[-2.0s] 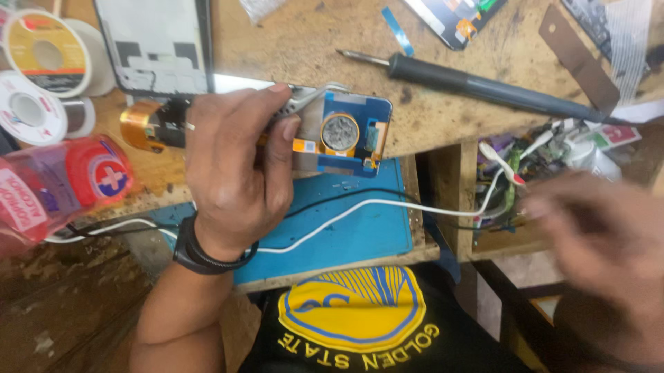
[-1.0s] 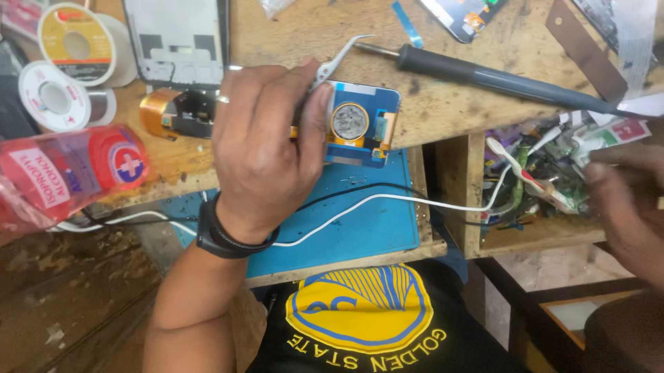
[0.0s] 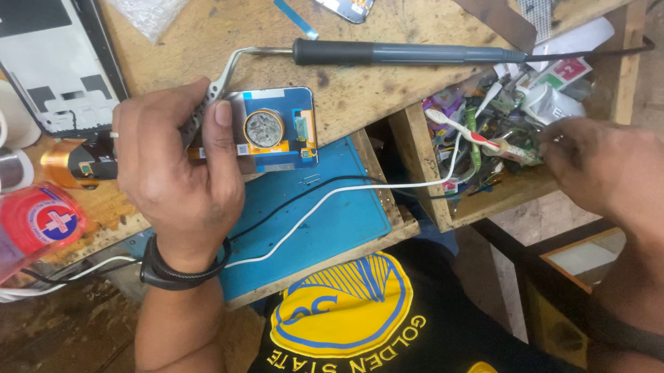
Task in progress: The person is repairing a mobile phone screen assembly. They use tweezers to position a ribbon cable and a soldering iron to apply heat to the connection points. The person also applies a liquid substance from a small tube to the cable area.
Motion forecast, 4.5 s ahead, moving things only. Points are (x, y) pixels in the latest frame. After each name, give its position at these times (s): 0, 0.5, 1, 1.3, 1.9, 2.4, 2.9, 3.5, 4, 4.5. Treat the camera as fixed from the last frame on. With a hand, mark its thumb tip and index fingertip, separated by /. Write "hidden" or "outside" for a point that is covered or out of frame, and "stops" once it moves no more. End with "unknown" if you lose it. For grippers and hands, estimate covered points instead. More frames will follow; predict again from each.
curved metal tweezers: (215, 91) (206, 82) (203, 119) (129, 172) outside (168, 117) (197, 92) (133, 185) (194, 202) (219, 191)
silver and blue phone screen with orange ribbon cable: (237, 133) (237, 133) (237, 133) (237, 133) (237, 133) (237, 133) (237, 133) (237, 133) (237, 133) (207, 129)
white and red toothbrush: (472, 136) (484, 99) (452, 115) (455, 112) (462, 108) stops
left hand: (216, 106)/(202, 98) (206, 111)/(194, 95) (206, 130)/(184, 117) (109, 145)/(86, 128) outside (180, 131)/(151, 117) (206, 101)/(191, 91) (198, 160)/(133, 156) (198, 160)/(182, 171) (213, 158)/(185, 144)
right hand: (552, 146)/(557, 139) (526, 113)/(555, 115) (471, 120)/(484, 121) (406, 133)/(422, 125) (408, 185)/(414, 164) (579, 113)/(581, 111) (585, 118)/(588, 113) (571, 117)/(563, 121) (248, 148)/(221, 123) (307, 29)/(318, 7)

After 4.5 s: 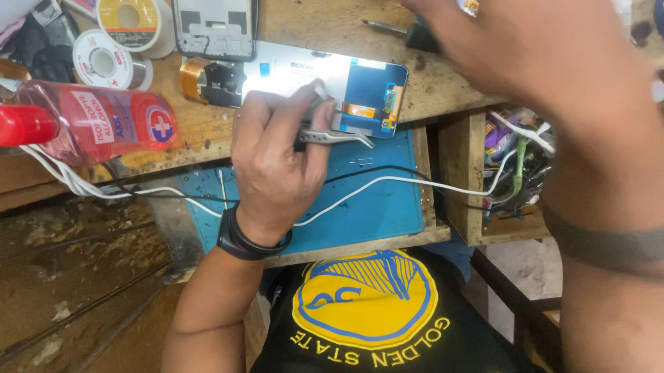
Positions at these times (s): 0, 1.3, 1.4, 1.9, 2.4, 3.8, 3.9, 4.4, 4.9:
curved metal tweezers: (324, 137) (358, 115) (359, 115) (359, 115) (353, 113) (354, 123) stops
gray soldering iron: (420, 36) hidden hidden hidden outside (518, 24) (510, 25) (503, 3) (478, 6)
silver and blue phone screen with orange ribbon cable: (322, 85) (314, 78) (314, 79) (315, 78) (311, 71) (313, 79) stops
left hand: (329, 107)/(315, 85) (344, 95)/(344, 68) (343, 95)/(345, 68) (344, 93)/(344, 67) (340, 92)/(342, 63) (339, 100)/(340, 67) stops
right hand: (443, 20)/(456, 5) outside outside outside (493, 16)/outside (531, 37)/(512, 13) (527, 37)/(506, 14) (527, 29)/(508, 12) (500, 37)/(453, 18)

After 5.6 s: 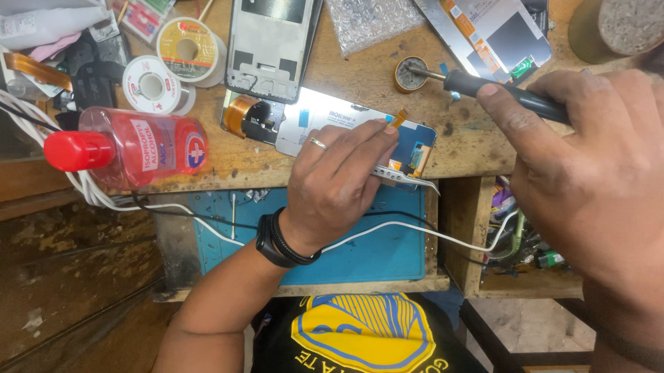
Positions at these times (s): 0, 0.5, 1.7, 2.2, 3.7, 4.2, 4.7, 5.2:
curved metal tweezers: (394, 176) (401, 177) (401, 170) (399, 171) (382, 162) (380, 162) (386, 165) (384, 166)
gray soldering iron: (519, 98) (520, 99) (509, 131) stops
silver and blue phone screen with orange ribbon cable: (353, 126) (362, 128) (361, 122) (356, 129) (338, 123) (337, 122) (345, 124) (343, 125)
silver E-7000 glue tube: (600, 237) (600, 237) (600, 237) (600, 237) (597, 221) (614, 213) (602, 222) (599, 220)
white and red toothbrush: (537, 197) (537, 197) (537, 197) (537, 197) (537, 197) (537, 197) (563, 198) (568, 198)
green toothbrush: (518, 230) (518, 230) (518, 230) (518, 230) (518, 230) (518, 230) (564, 217) (576, 228)
left hand: (382, 151)/(389, 129) (378, 158)/(397, 133) (401, 140)/(404, 124) (402, 138)/(406, 127) (384, 135)/(393, 123) (384, 134)/(393, 122) (388, 138)/(397, 125) (388, 139)/(397, 126)
right hand: (542, 123)/(485, 93) (523, 118)/(507, 96) (520, 145)/(539, 108) outside (637, 245)/(658, 228) (649, 260)/(658, 246) (581, 240)/(585, 227) (508, 267)/(515, 247)

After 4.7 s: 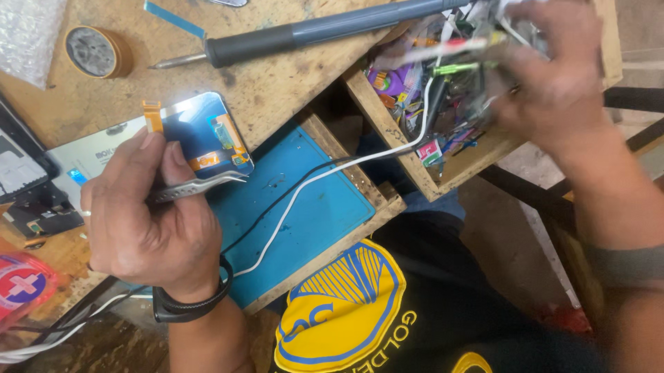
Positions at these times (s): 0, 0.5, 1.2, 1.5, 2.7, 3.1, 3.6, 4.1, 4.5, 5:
curved metal tweezers: (189, 189) (188, 192) (186, 188) (177, 188) outside outside outside (72, 351) (81, 333) (86, 338)
green toothbrush: (462, 68) (469, 81) (454, 67) (430, 42) stops
left hand: (168, 160)/(154, 145) (170, 160)/(156, 145) (171, 157)/(158, 138) (166, 152)/(152, 136) outside (105, 347)/(98, 354) outside (18, 295)/(41, 275) (20, 292)/(61, 265) (24, 294)/(50, 270)
right hand: (493, 81)/(486, 66) (425, 168)/(423, 140) (487, 93)/(481, 75) (442, 113)/(428, 93) (396, 159)/(385, 136) (408, 153)/(392, 155) (396, 152)/(390, 145) (541, 7)/outside outside outside

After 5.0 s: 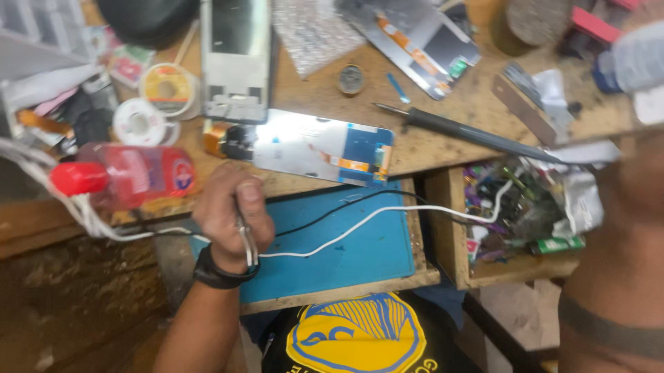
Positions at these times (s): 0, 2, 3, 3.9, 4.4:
curved metal tweezers: (245, 233) (252, 234) (265, 202) (345, 176) (347, 176)
gray phone screen with green connector: (410, 39) (410, 39) hidden (405, 7) (405, 7)
left hand: (248, 181)/(254, 178) (255, 182)/(253, 188) (291, 193)/(254, 161) (354, 144)/(347, 138) (358, 148)/(348, 146)
right hand: (621, 90)/(659, 65) (400, 15)/(384, 14) unknown

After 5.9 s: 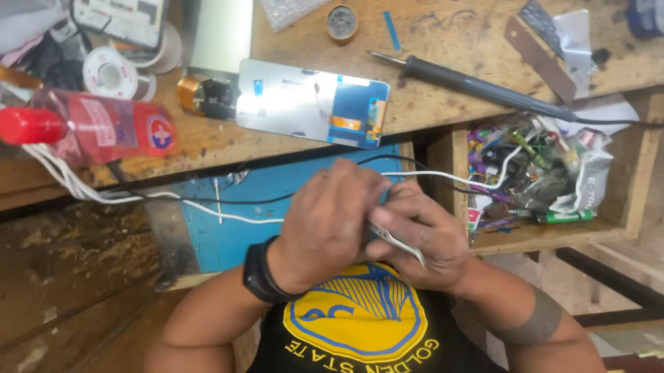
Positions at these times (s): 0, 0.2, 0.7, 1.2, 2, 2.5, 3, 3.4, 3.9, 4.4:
curved metal tweezers: (386, 235) (452, 236) (447, 84) (439, 63) (426, 53) (411, 48) (414, 39) (410, 27) (420, 45) (431, 48)
silver and blue phone screen with orange ribbon cable: (312, 105) (312, 105) (311, 96) (310, 90) (312, 89) (313, 87) stops
left hand: (375, 195)/(374, 176) (364, 193)/(340, 170) (324, 118)/(315, 101) (348, 100)/(344, 78) (359, 91)/(343, 91) (363, 83)/(347, 87) (360, 85)/(352, 70) (362, 77)/(348, 76) (362, 79)/(348, 80) (371, 77)/(355, 78)
right hand: (375, 256)/(387, 214) (404, 230)/(400, 212) (443, 86)/(437, 71) (442, 77)/(436, 55) (442, 80)/(441, 66) (435, 74)/(431, 62) (431, 69)/(425, 57) (428, 62)/(420, 53) (421, 58)/(410, 50) (457, 79)/(451, 66)

